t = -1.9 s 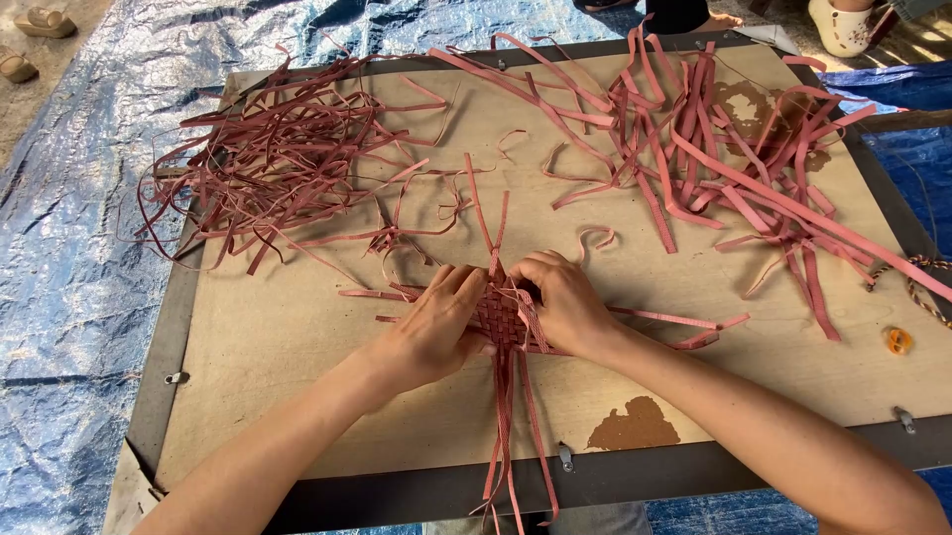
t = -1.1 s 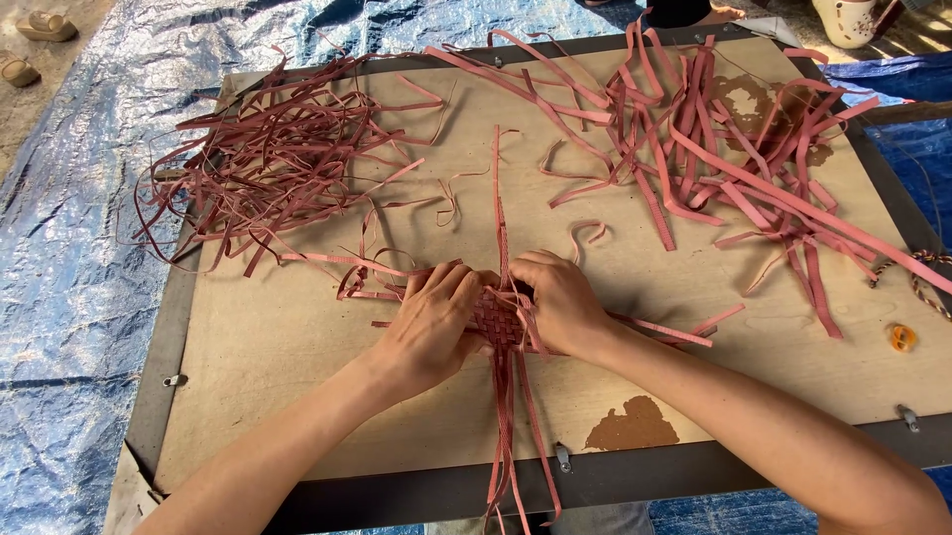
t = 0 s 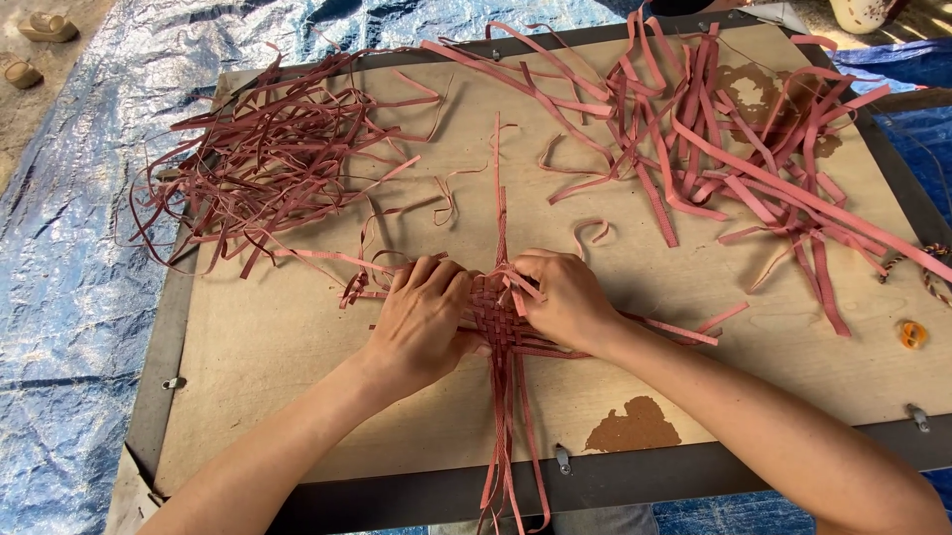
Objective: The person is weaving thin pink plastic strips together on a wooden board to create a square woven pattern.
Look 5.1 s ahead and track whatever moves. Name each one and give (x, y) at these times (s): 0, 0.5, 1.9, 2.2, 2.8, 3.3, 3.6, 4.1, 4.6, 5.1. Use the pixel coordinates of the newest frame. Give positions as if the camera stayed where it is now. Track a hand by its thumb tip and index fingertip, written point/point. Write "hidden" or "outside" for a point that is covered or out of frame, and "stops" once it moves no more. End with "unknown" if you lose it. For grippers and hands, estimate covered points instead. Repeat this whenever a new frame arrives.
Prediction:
left hand: (485, 355)/(475, 282) (486, 358)/(472, 290) (484, 358)/(468, 296) (486, 358)/(463, 294) (478, 355)/(472, 276) (478, 346)/(472, 288) (481, 351)/(468, 294) (482, 358)/(474, 290) (476, 320)/(475, 262) (482, 293)/(489, 274)
right hand: (511, 296)/(523, 299) (531, 295)/(503, 269) (514, 295)/(509, 294) (514, 300)/(497, 293) (513, 287)/(512, 295) (524, 292)/(508, 285) (521, 298)/(503, 302) (508, 294)/(506, 301) (511, 295)/(508, 299) (511, 307)/(505, 295)

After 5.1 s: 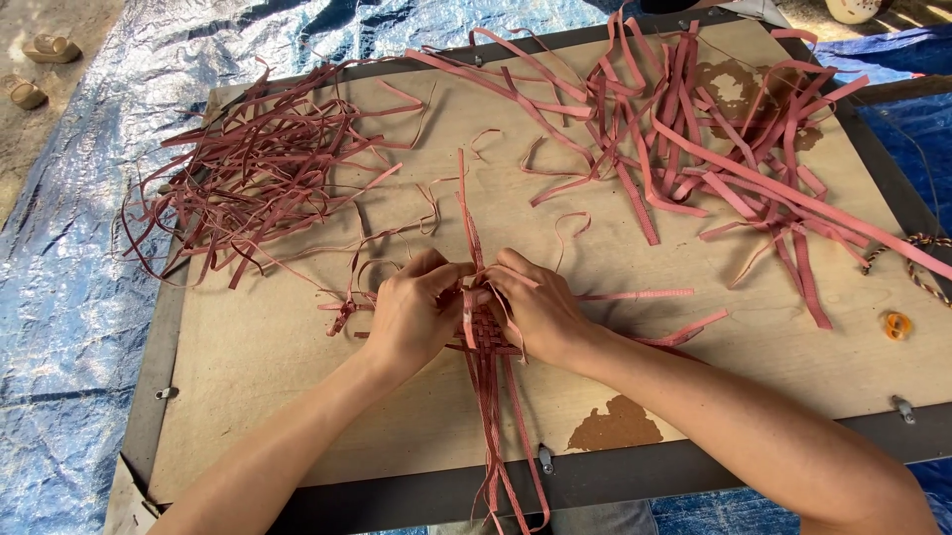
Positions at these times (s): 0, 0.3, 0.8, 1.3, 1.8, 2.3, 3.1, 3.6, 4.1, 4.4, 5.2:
left hand: (466, 296)/(473, 276) (459, 293)/(464, 289) (463, 292)/(462, 289) (471, 287)/(468, 286) (460, 300)/(465, 295) (476, 297)/(461, 309) (477, 307)/(470, 310) (470, 302)/(463, 306) (474, 298)/(479, 297) (475, 312)/(480, 303) (481, 286)/(468, 300)
right hand: (497, 309)/(492, 297) (488, 299)/(483, 294) (494, 295)/(481, 296) (495, 298)/(492, 308) (499, 298)/(486, 299) (510, 293)/(496, 304) (504, 298)/(494, 303) (506, 300)/(502, 298) (509, 299)/(496, 298) (508, 303)/(500, 306) (513, 318)/(489, 335)

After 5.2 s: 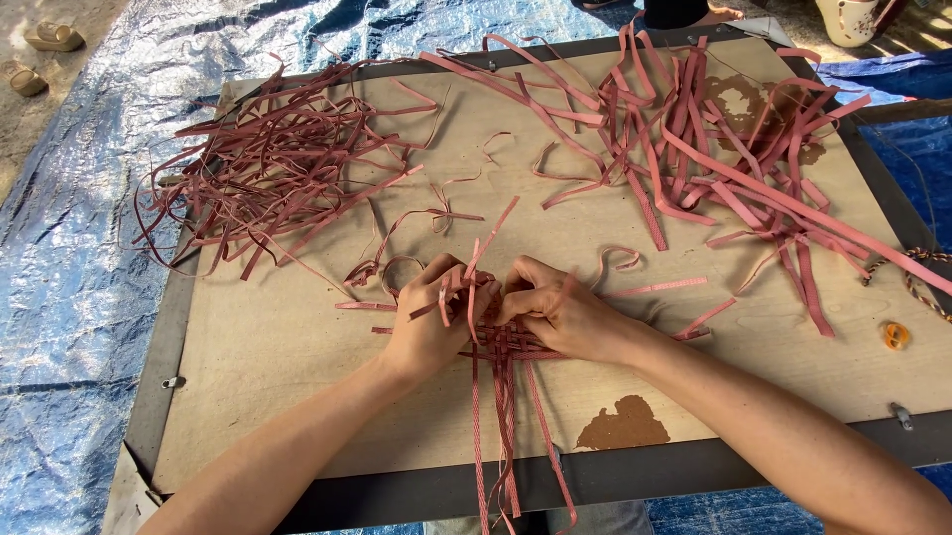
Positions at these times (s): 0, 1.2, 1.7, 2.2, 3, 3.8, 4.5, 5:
left hand: (496, 282)/(482, 295) (479, 305)/(476, 297) (490, 302)/(485, 302) (487, 312)/(494, 310) (488, 284)/(483, 277) (483, 293)/(482, 287) (472, 293)/(503, 293) (496, 310)/(488, 306)
right hand: (524, 316)/(501, 331) (504, 305)/(497, 303) (506, 289)/(498, 284) (507, 289)/(499, 285) (518, 302)/(499, 309) (512, 290)/(500, 282) (511, 298)/(499, 292) (507, 278)/(495, 286)

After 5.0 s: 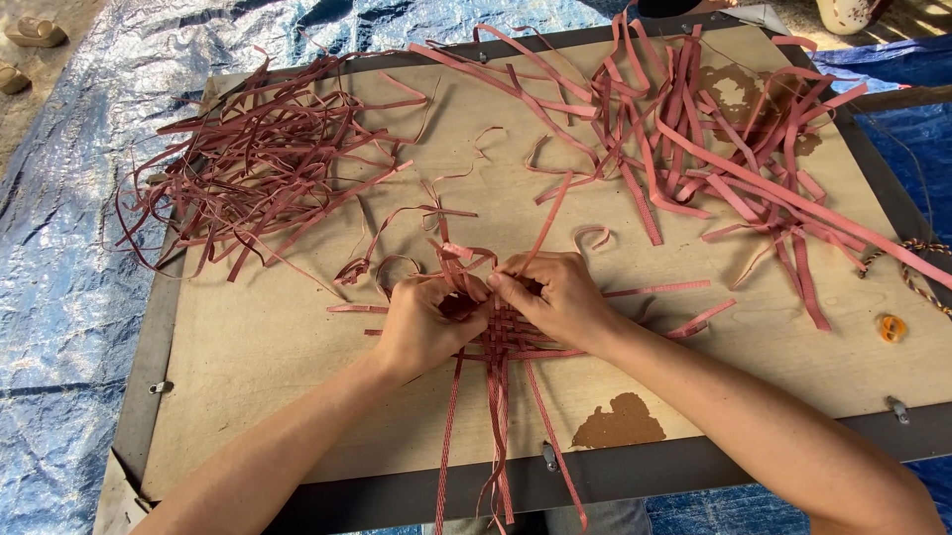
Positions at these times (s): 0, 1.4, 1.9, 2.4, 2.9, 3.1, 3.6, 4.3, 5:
left hand: (486, 309)/(478, 304) (462, 303)/(480, 288) (466, 290)/(480, 288) (471, 309)/(479, 313) (475, 281)/(435, 261) (475, 279)/(425, 257) (474, 289)/(471, 284) (442, 351)/(422, 297) (466, 368)/(461, 306)
right hand: (496, 276)/(484, 285) (496, 291)/(494, 283) (499, 298)/(496, 292) (493, 276)/(494, 287) (492, 285)/(492, 289) (494, 284)/(492, 289) (519, 325)/(498, 301) (528, 348)/(502, 307) (521, 350)/(512, 321)

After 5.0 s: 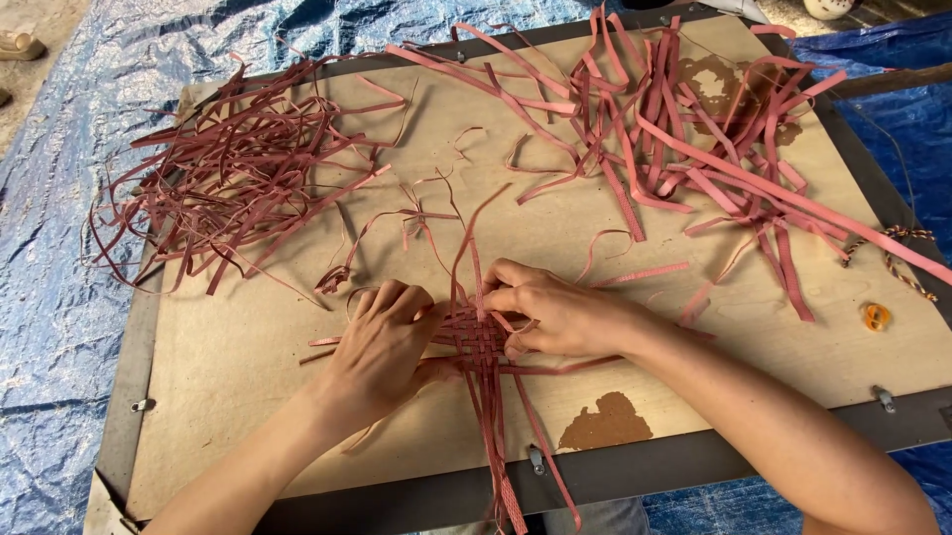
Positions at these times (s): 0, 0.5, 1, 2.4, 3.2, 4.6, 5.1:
left hand: (450, 374)/(443, 312) (465, 375)/(459, 317) (464, 375)/(463, 307) stops
right hand: (504, 355)/(495, 325) (502, 354)/(467, 276) (507, 355)/(485, 292) (502, 366)/(497, 328) (508, 374)/(506, 351) (505, 372)/(501, 352) (499, 367)/(494, 354)

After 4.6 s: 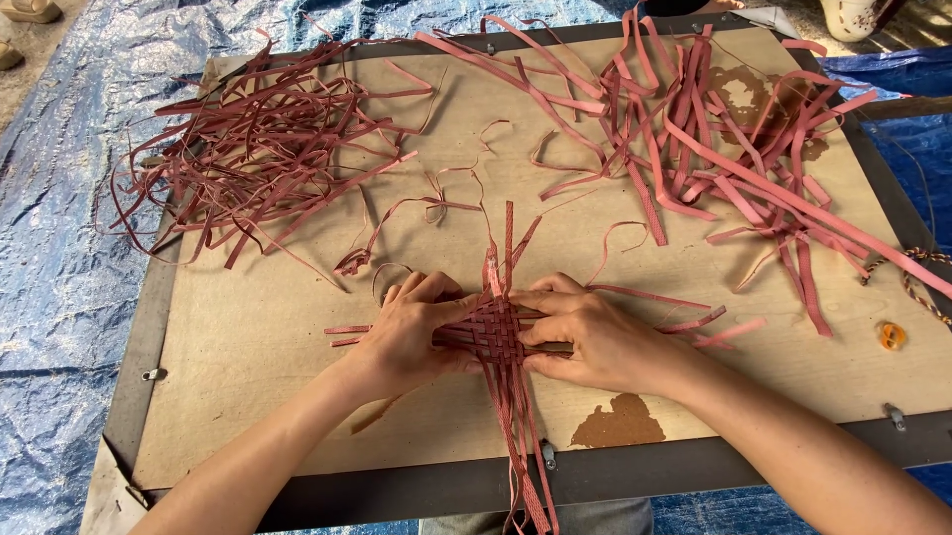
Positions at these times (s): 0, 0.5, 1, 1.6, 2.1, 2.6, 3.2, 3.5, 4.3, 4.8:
left hand: (481, 375)/(487, 299) (481, 370)/(490, 299) (482, 373)/(486, 297) (480, 379)/(476, 310) (484, 372)/(487, 307) (484, 370)/(488, 299) (481, 368)/(475, 319) (484, 370)/(471, 298) (482, 365)/(475, 314) (481, 366)/(474, 316)
right hand: (526, 366)/(522, 346) (521, 360)/(516, 347) (526, 361)/(525, 344) (524, 359)/(528, 344) (534, 361)/(519, 341) (514, 371)/(511, 301) (487, 304)/(492, 309) (494, 300)/(487, 303) (497, 298)/(492, 303) (496, 320)/(490, 309)

